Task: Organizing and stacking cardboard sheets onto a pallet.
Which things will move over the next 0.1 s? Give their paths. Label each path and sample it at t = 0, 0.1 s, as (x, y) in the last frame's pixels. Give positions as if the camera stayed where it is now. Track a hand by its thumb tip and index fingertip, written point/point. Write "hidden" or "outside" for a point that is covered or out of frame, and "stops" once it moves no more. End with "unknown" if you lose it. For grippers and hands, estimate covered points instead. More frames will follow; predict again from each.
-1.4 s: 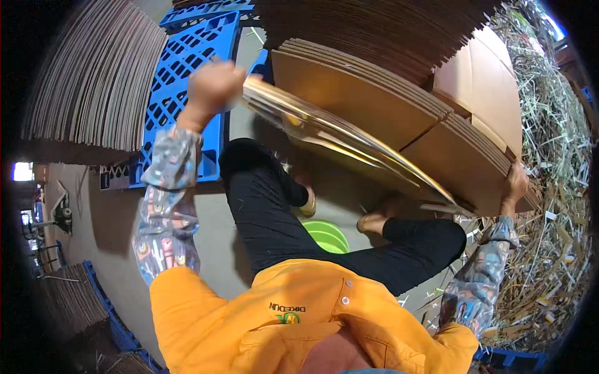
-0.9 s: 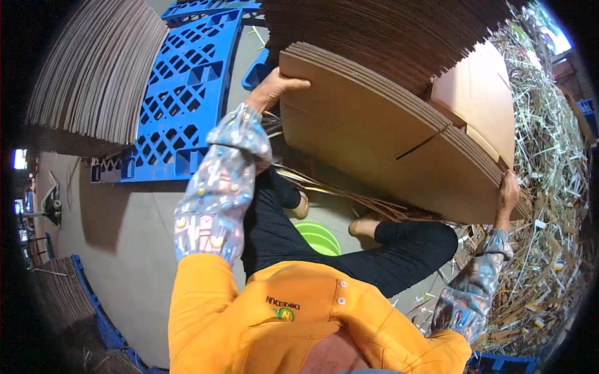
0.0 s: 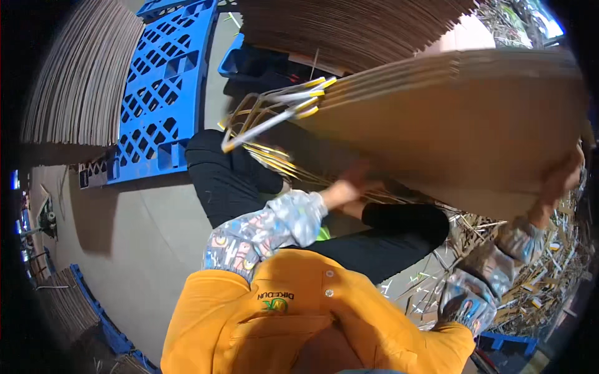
bundle of brown cardboard sheets: (449, 126) (462, 141)
looped yellow and white cardboard trim: (271, 110) (289, 117)
left hand: (398, 189)/(400, 160) (372, 178)/(367, 146)
right hand: (572, 151)/(565, 139) (578, 167)/(571, 153)

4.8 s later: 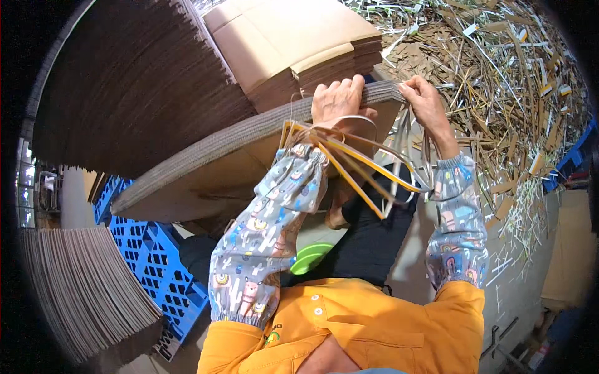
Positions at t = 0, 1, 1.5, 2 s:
bundle of brown cardboard sheets: (257, 164) (247, 167) (255, 160) (247, 147)
looped yellow and white cardboard trim: (365, 168) (358, 192) (337, 202) (300, 204)
left hand: (376, 113)/(359, 88) (363, 99)/(359, 87) (316, 125)/(312, 92) (285, 106)/(269, 79)
right hand: (398, 85)/(402, 90) (389, 127)/(385, 127) (392, 159)/(387, 154) (341, 243)/(339, 240)

